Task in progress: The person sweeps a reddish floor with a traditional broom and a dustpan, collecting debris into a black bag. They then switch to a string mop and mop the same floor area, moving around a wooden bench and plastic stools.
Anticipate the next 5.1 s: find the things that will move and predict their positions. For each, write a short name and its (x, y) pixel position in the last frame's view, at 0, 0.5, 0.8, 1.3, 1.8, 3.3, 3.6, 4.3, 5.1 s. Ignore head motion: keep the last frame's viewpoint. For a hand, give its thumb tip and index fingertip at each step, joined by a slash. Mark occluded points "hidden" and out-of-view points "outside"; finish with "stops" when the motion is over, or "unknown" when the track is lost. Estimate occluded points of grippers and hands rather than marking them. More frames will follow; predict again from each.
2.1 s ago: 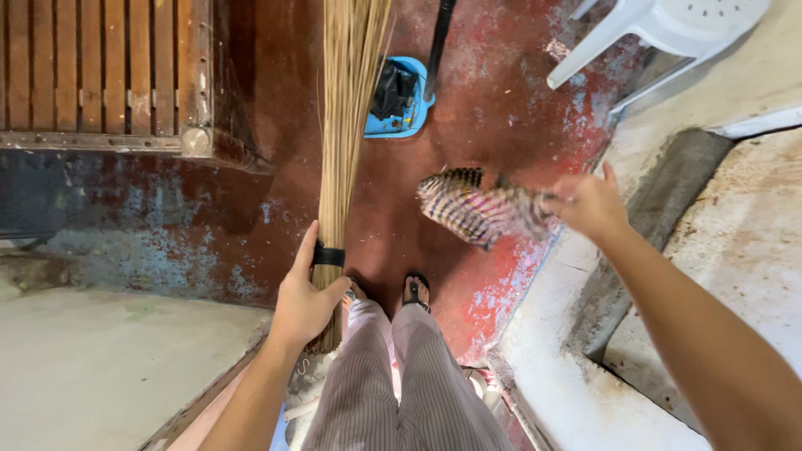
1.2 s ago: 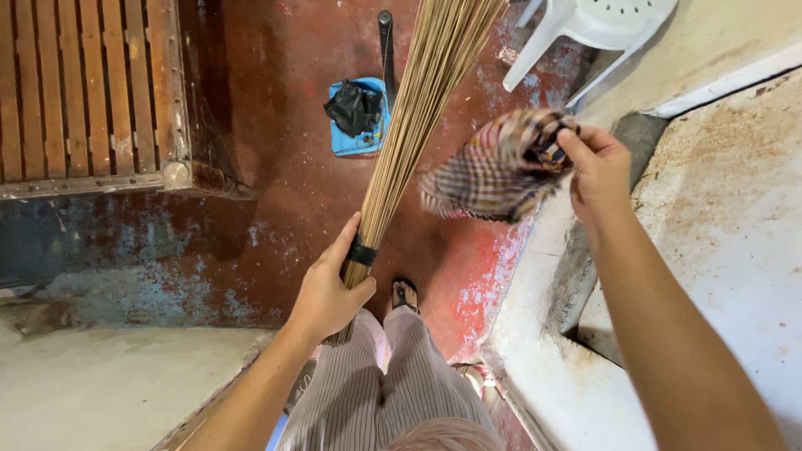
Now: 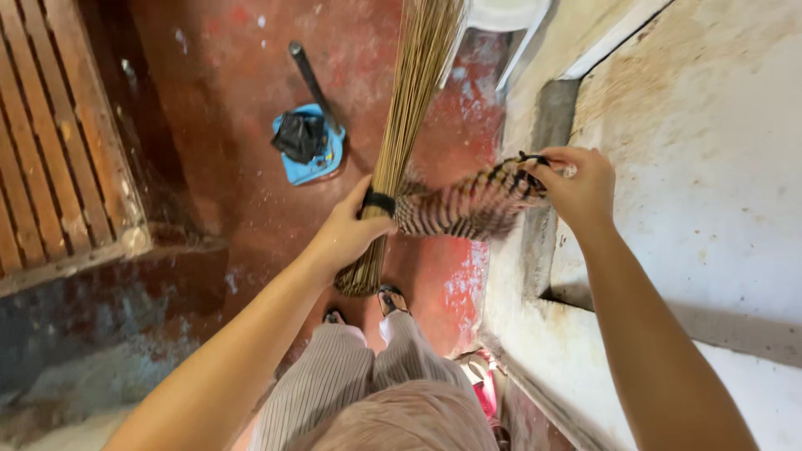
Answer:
stick broom: (400, 132) (416, 259) (448, 377) outside (495, 447) (116, 116) (126, 113) (182, 152) (223, 137)
blue long-handled dustpan: (312, 143) (312, 143) (312, 143) (312, 143) (312, 143) (312, 143) (310, 133) (340, 163) (394, 219)
multicolored woven rag mat: (470, 204) (451, 269) (456, 340) outside outside hidden hidden hidden outside
left hand: (394, 225)/(385, 169) (421, 257)/(435, 253) (461, 372)/(463, 372) outside (516, 443)/(516, 441) (100, 144)/(117, 144) (128, 153)/(113, 147) (161, 192)/(166, 171) (172, 187)/(182, 151)
right hand: (533, 169)/(544, 161) (486, 324)/(494, 325) (485, 440)/(492, 443) outside outside (322, 93)/(351, 79) (311, 92)/(320, 69) (367, 179)/(373, 182) (437, 280)/(438, 284)

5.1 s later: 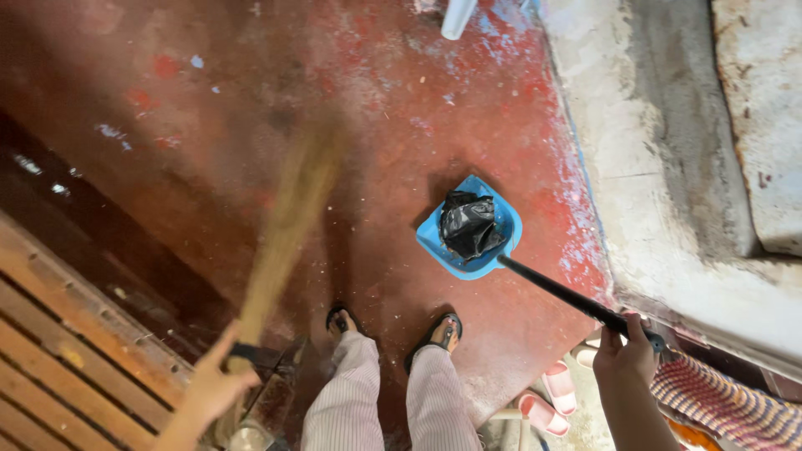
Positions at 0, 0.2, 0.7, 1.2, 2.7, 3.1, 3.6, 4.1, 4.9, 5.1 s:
stick broom: (272, 269) (289, 250) (325, 193) (385, 161) (579, 289) (514, 218) (515, 224) (488, 233) (494, 279) (511, 249)
blue long-handled dustpan: (474, 232) (490, 244) (517, 250) (545, 254) (584, 293) (580, 288) (579, 293) (570, 289) stops
left hand: (257, 375)/(237, 320) (299, 332)/(278, 291) (331, 268)/(316, 228) (367, 245)/(360, 195) (513, 334)/(529, 291) (478, 289)/(478, 235) (480, 307)/(474, 244) (454, 319)/(445, 260) (462, 345)/(458, 288) (470, 313)/(458, 257)
right hand: (635, 315)/(638, 319) (652, 338)/(655, 340) (680, 363)/(683, 368) (738, 390)/(729, 395) (711, 379)/(723, 385) (710, 429)/(723, 444) (709, 420)/(722, 426) (700, 392)/(708, 395) (686, 385)/(697, 389) (690, 416)/(704, 421)

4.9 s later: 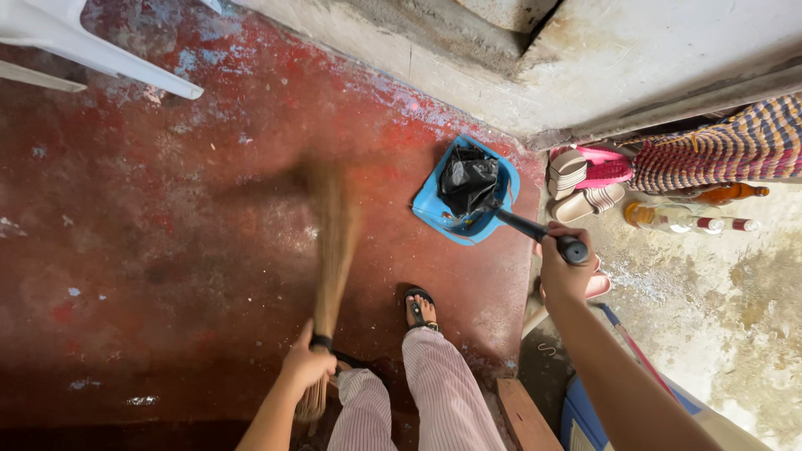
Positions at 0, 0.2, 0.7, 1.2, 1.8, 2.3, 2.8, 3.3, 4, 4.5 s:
stick broom: (330, 286) (303, 261) (284, 193) (287, 171) (296, 191) (319, 175) (377, 115) (392, 117) (400, 136) (403, 162)
blue long-handled dustpan: (470, 193) (470, 189) (458, 186) (437, 217) (407, 320) (394, 327) (428, 291) (446, 278) (442, 292) (420, 327)
left hand: (328, 370)/(306, 319) (281, 360)/(261, 311) (249, 287)/(247, 243) (243, 235)/(254, 213) (191, 216)/(243, 172) (218, 195)/(272, 153) (274, 116)/(331, 87) (296, 96)/(352, 79) (285, 99)/(351, 87) (303, 135)/(366, 122)
right hand: (546, 236)/(556, 234) (574, 260)/(586, 256) (557, 301)/(578, 300) (477, 404)/(491, 406) outside outside (382, 418)/(393, 432) (401, 396)/(409, 409) (370, 416)/(377, 432) (366, 419)/(374, 435)

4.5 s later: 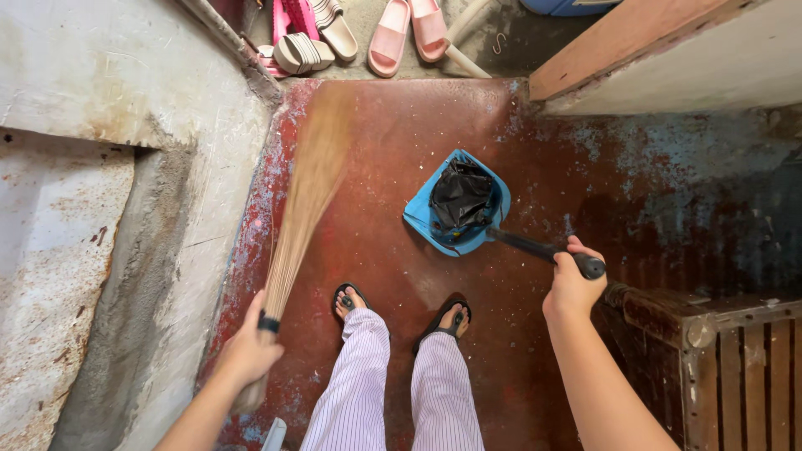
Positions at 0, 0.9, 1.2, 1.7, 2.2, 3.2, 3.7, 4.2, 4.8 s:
stick broom: (292, 247) (302, 287) (322, 289) (372, 154) (546, 4) (706, 68) (703, 146) (647, 126) (583, 190)
blue long-handled dustpan: (460, 207) (469, 210) (471, 208) (540, 219) (583, 229) (491, 263) (464, 267) (457, 253) (415, 205)
left hand: (276, 350)/(256, 291) (275, 417)/(259, 350) (295, 395)/(290, 325) (237, 239)/(293, 164) outside outside/(674, 25) (652, 112)/(678, 123) (624, 39)/(657, 74) (563, 110)/(587, 139)
right hand: (559, 256)/(574, 248) (572, 276)/(588, 271) (580, 287)/(598, 281) (637, 365)/(662, 368) (629, 394)/(656, 409) (376, 334)/(371, 359) (344, 298)/(336, 316) (334, 252)/(324, 268) (269, 187)/(256, 205)

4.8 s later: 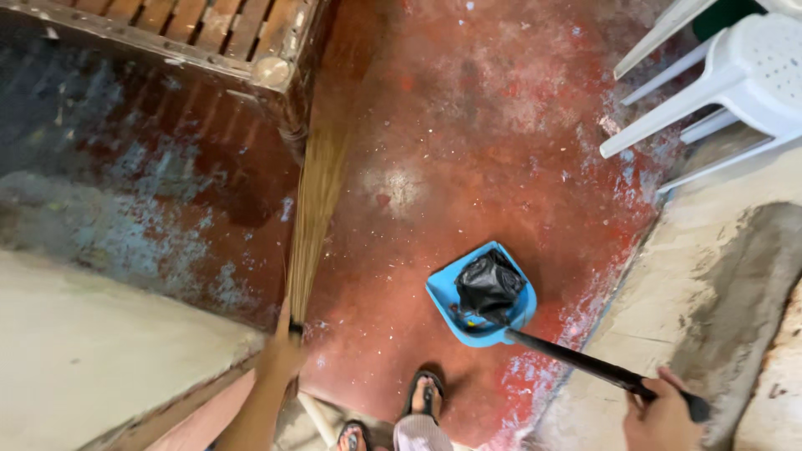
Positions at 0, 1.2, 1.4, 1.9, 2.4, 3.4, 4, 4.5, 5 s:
stick broom: (308, 244) (390, 190) (410, 134) (446, 181) (502, 196) (495, 284) (388, 320) (333, 378) (359, 360)
blue long-handled dustpan: (485, 298) (530, 264) (534, 281) (557, 312) (554, 329) (546, 368) (524, 420) (512, 434) (520, 450)
left hand: (300, 337)/(283, 296) (317, 268)/(332, 221) (381, 198)/(382, 158) (375, 223)/(396, 189) (440, 204)/(470, 190) (426, 256)/(464, 264) (314, 392)/(334, 342) outside/(270, 427) (290, 448)/(318, 382)
right hand: (655, 378)/(674, 367) (722, 353)/(735, 344) (726, 388)/(740, 380) (733, 441)/(749, 439) unknown

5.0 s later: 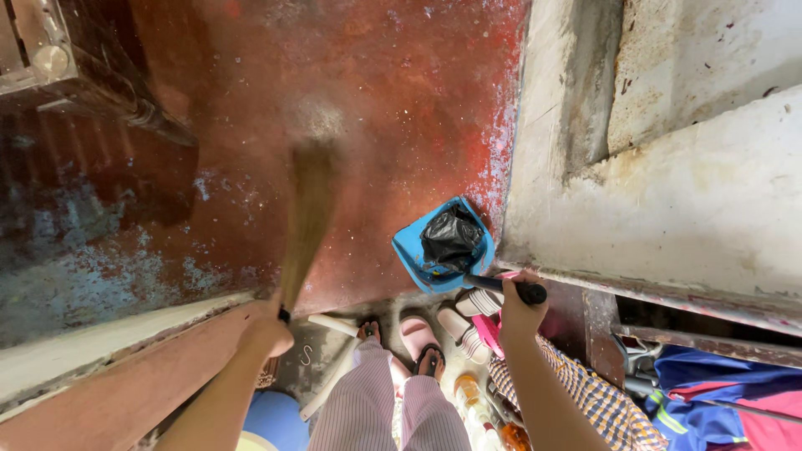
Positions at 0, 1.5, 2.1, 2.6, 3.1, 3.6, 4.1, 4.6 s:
stick broom: (298, 257) (329, 222) (341, 240) (366, 140) (377, 213) (406, 257) (419, 255) (369, 275)
blue long-handled dustpan: (445, 248) (450, 274) (456, 275) (457, 290) (466, 314) (467, 347) stops
left hand: (277, 339)/(276, 289) (240, 252)/(286, 215) (251, 253)/(292, 225) (319, 192)/(338, 151) (306, 235)/(339, 207) (341, 296)/(368, 254) (366, 288)/(395, 253) (280, 306)/(328, 272)
right hand: (506, 282)/(517, 282) (503, 340)/(515, 345) (509, 344)/(522, 348) (513, 414)/(525, 422) outside outside (518, 435)/(531, 443) (533, 432)/(548, 440)

